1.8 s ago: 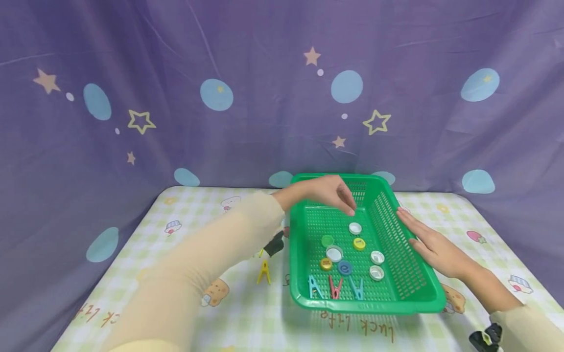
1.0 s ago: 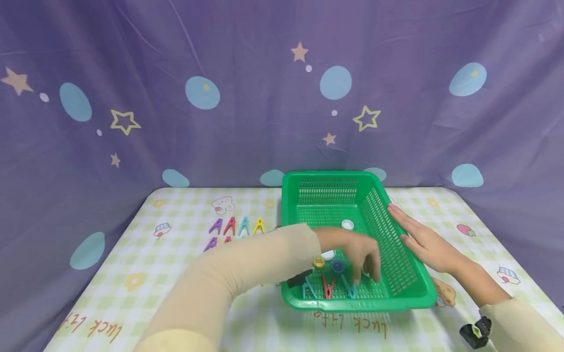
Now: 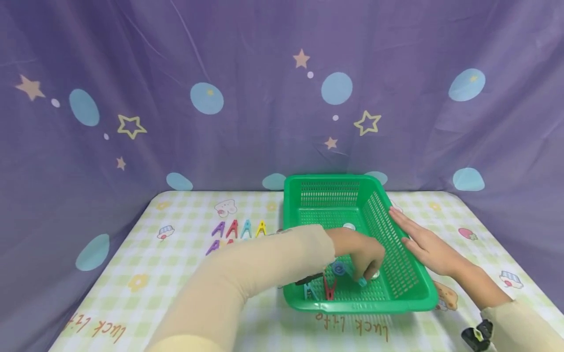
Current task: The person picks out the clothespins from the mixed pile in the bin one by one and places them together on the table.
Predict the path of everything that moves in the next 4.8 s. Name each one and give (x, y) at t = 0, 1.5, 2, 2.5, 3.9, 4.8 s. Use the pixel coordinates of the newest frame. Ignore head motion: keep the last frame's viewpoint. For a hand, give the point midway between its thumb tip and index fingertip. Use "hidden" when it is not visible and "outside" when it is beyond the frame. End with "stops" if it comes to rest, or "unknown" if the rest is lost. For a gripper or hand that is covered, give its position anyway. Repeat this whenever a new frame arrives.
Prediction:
light blue clothespin: (360, 281) (318, 230) (288, 231) (262, 237) (239, 273) (240, 277)
left hand: (355, 282) (312, 233) (285, 228) (259, 233) (237, 266) (232, 260)

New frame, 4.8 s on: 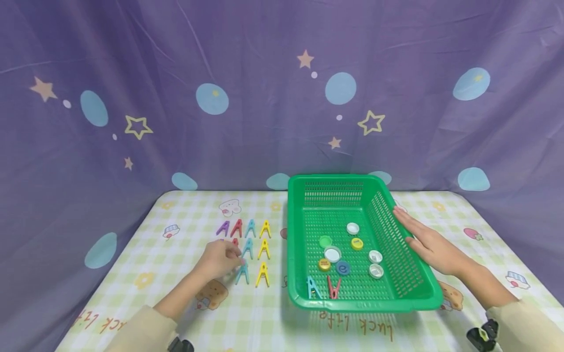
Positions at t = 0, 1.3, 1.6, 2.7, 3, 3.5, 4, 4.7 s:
red clothespin: (334, 287) (334, 287) (334, 287) (335, 290) (335, 291) (349, 280) (335, 257) (333, 248)
left hand: (236, 258) (314, 217) (336, 246) (327, 286) (322, 292) (337, 279) (324, 263) (326, 250)

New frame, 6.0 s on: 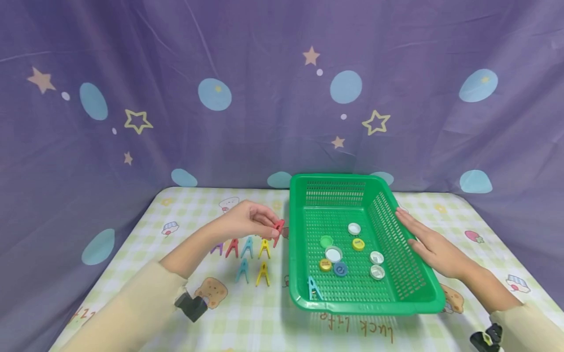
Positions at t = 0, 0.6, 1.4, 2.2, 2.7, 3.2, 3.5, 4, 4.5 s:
red clothespin: (279, 231) (242, 247) (229, 265) (231, 269) stops
left hand: (273, 231) (237, 247) (224, 264) (222, 268) (217, 254) (243, 216) (273, 201) (325, 212) (322, 263)

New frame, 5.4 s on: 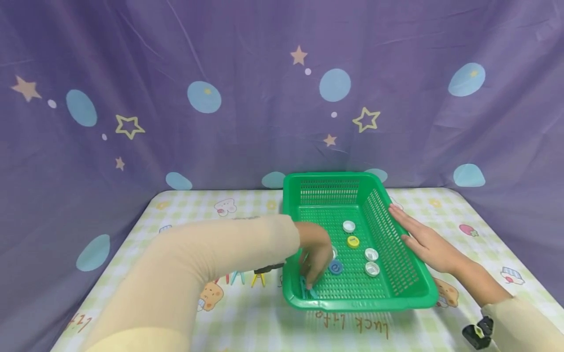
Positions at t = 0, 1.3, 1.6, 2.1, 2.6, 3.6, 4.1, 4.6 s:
light blue clothespin: (308, 287) (319, 276) (321, 268) (331, 257) (311, 247) (229, 259) (206, 270) (208, 269)
left hand: (303, 287) (309, 269) (314, 265) (322, 254) (302, 243) (220, 253) (199, 268) (205, 265)

